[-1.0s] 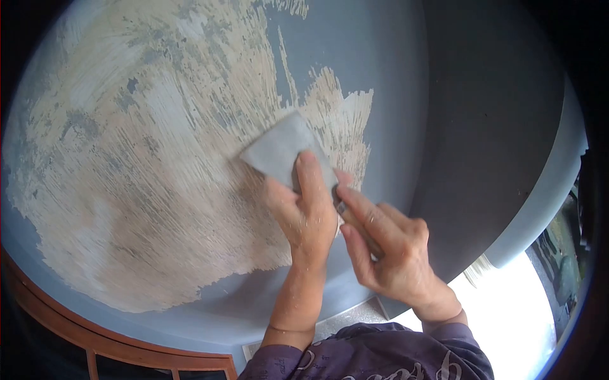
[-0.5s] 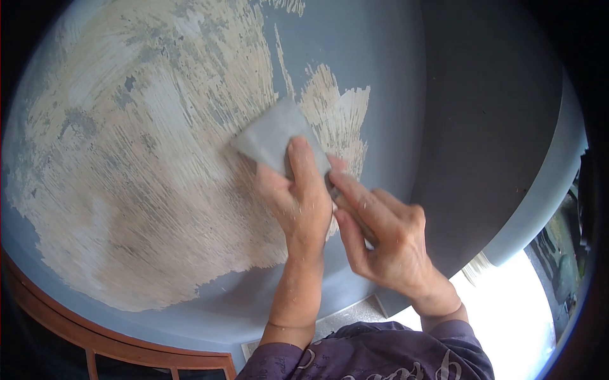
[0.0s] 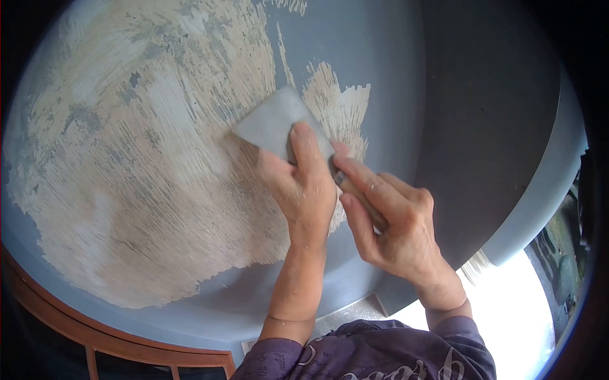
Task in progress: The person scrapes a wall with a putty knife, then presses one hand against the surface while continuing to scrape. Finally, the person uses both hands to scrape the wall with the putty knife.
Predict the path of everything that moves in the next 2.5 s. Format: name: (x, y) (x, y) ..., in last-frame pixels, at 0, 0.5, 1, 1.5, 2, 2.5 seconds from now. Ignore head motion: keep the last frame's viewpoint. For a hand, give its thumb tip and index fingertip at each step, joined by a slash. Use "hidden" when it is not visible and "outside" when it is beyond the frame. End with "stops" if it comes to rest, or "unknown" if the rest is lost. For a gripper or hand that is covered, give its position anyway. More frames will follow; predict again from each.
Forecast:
wide putty knife with wooden handle: (298, 142) (296, 146) (306, 164) (327, 145) (333, 132) (331, 135)
left hand: (302, 124)/(324, 142) (307, 128)/(320, 140) (316, 151)/(328, 158) (331, 123)/(344, 145) (333, 114)/(348, 132) (329, 110)/(351, 134)
right hand: (355, 199)/(346, 163) (356, 201)/(343, 165) (340, 235)/(347, 185) (334, 213)/(343, 163) (349, 198)/(353, 149) (350, 198)/(354, 144)

